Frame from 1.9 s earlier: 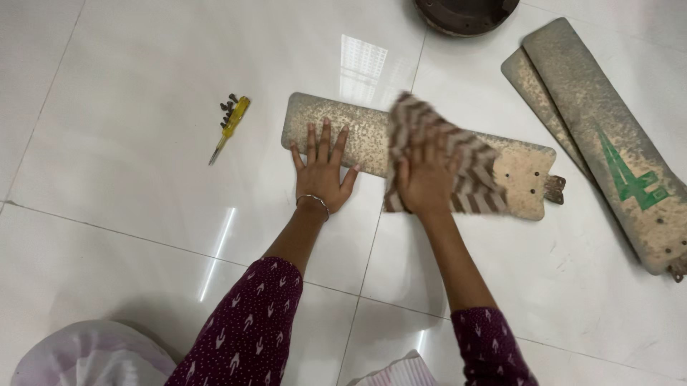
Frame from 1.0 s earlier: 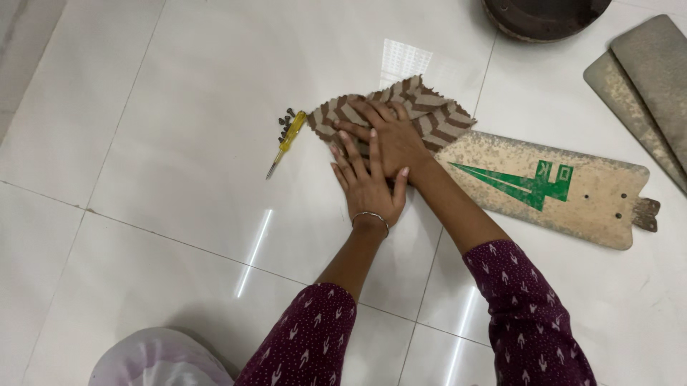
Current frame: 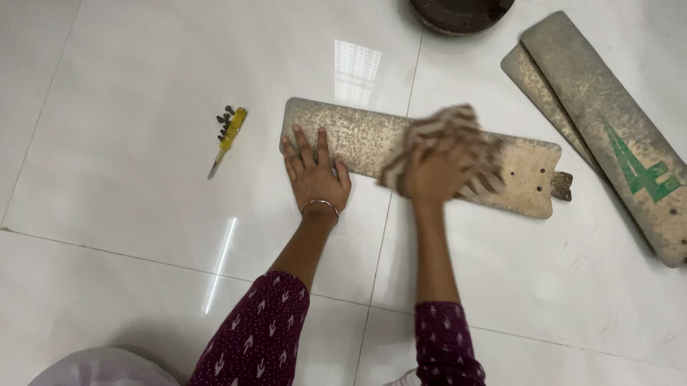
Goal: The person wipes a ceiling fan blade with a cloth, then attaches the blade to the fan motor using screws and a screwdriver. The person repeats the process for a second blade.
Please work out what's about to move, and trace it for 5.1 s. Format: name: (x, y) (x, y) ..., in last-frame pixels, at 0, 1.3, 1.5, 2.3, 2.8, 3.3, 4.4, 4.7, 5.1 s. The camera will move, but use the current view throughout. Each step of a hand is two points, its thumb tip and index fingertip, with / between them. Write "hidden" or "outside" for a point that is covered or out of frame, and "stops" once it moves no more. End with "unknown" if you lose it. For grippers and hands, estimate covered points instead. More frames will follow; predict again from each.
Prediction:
brown zigzag-striped cloth: (443, 153) (557, 188) (525, 198) (429, 161) (449, 146) (327, 95) (388, 120) (496, 170) (399, 135)
left hand: (338, 157)/(321, 127) (340, 156)/(323, 125) (340, 155)/(324, 122) (340, 152)/(321, 120) (338, 147)/(321, 119) (341, 144)/(317, 114) (348, 146)/(326, 116) stops
right hand: (419, 138)/(454, 125) (546, 168)/(581, 161) (503, 171)/(549, 171) (396, 153)/(428, 132) (420, 142)/(444, 117) (295, 126)/(303, 88) (358, 141)/(375, 108) (468, 168)/(495, 136) (397, 148)/(389, 122)

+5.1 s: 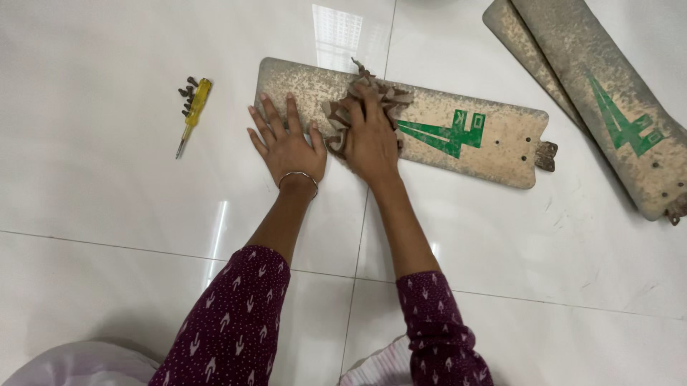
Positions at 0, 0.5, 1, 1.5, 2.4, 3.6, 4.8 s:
brown zigzag-striped cloth: (367, 110) (531, 163) (364, 104) (357, 98) (309, 67) (446, 124) (362, 114)
left hand: (312, 125)/(287, 95) (313, 123)/(293, 92) (314, 122)/(290, 91) (311, 120)/(287, 91) (310, 111)/(270, 82) (304, 118)/(274, 92) (299, 114)/(271, 87)
right hand: (366, 124)/(357, 97) (521, 152)/(551, 142) (354, 123)/(358, 80) (341, 114)/(344, 81) (284, 111)/(278, 70) (434, 103)/(472, 80) (348, 123)/(335, 93)

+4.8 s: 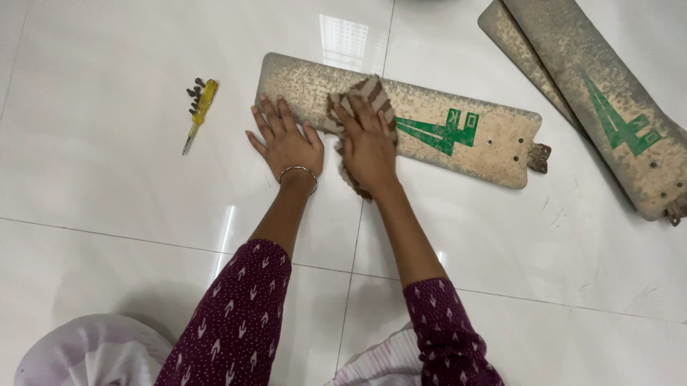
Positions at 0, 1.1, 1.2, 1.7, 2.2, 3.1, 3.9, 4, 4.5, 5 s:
brown zigzag-striped cloth: (365, 123) (514, 137) (529, 147) (356, 106) (425, 111) (321, 80) (307, 71) (344, 79) (374, 122) (481, 137)
right hand: (352, 132)/(339, 103) (486, 122)/(517, 91) (507, 133)/(541, 108) (326, 103)/(330, 79) (394, 100)/(416, 73) (289, 116)/(283, 67) (289, 64)/(290, 44) (325, 89)/(320, 56) (350, 125)/(355, 91) (462, 129)/(470, 97)

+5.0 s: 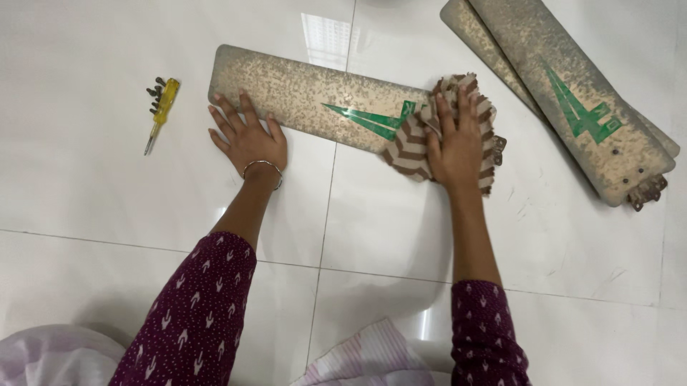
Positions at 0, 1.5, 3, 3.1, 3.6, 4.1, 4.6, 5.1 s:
brown zigzag-striped cloth: (445, 137) (530, 197) (315, 46) (274, 15) (254, 14) (254, 14) (254, 14) outside
mottled beige fan blade with green logo: (352, 110) (489, 82) (587, 93) stops
left hand: (268, 117)/(239, 92) (284, 108)/(252, 82) (286, 107)/(257, 82) (285, 107)/(254, 83) (284, 109)/(255, 84) (284, 115)/(254, 90) (288, 116)/(261, 88) (251, 58)/(226, 27)
right hand: (429, 129)/(437, 95) (667, 150)/(658, 151) (320, 28)/(341, 5) (316, 6)/outside outside (401, 35)/(404, 46) (360, 153)/(375, 132) (358, 156)/(373, 134)

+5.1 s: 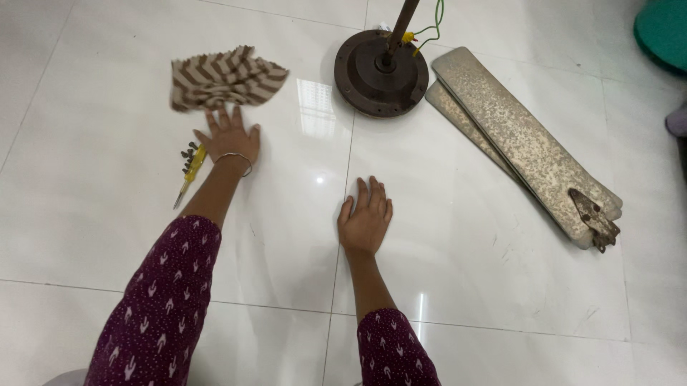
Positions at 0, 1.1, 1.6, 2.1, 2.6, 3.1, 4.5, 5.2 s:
mottled beige fan blade with green logo: (520, 146) (520, 146) (520, 146) (523, 147) (593, 189) (498, 152) (350, 216) (348, 229)
dark brown fan motor with rod: (381, 72) (394, 68) (384, 66) stops
left hand: (257, 127)/(235, 105) (360, 86)/(366, 109) (510, 178)/(525, 148) (523, 180)/(533, 172) (610, 193)/(601, 181) (517, 80)/(514, 101) (332, 174)/(327, 177) (343, 189)/(334, 185)
right hand: (351, 199)/(361, 180) (358, 197)/(369, 179) (367, 192)/(379, 174) (366, 192)/(380, 175) (364, 196)/(379, 179) (353, 205)/(369, 188) (377, 197)/(381, 189) (386, 206)/(394, 194)

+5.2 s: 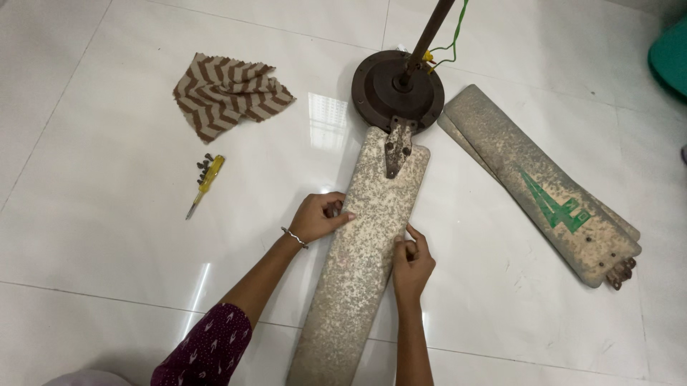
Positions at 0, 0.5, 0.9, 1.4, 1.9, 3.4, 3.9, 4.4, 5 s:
mottled beige fan blade with green logo: (356, 257) (360, 259) (363, 258) (368, 262) (370, 262) (372, 234) stops
yellow screwdriver: (206, 184) (206, 184) (206, 184) (206, 184) (206, 184) (205, 173) (211, 177) (250, 118) (181, 156)
bunch of small dark screws: (204, 167) (204, 167) (204, 167) (204, 167) (204, 167) (204, 167) (204, 167) (234, 142) hidden
left hand: (354, 217)/(344, 211) (351, 218)/(327, 225) (347, 217)/(327, 228) (352, 203)/(340, 217) (330, 199)/(324, 205) (294, 202)/(272, 166) (296, 202)/(273, 164) (296, 196)/(272, 168) (299, 190)/(277, 160)
right hand: (396, 236)/(405, 224) (404, 224)/(403, 227) (408, 222)/(405, 225) (410, 223)/(407, 230) (415, 231)/(417, 222) (232, 176)/(224, 164) (231, 170)/(225, 163) (239, 141)/(232, 136) (189, 162)/(198, 155)

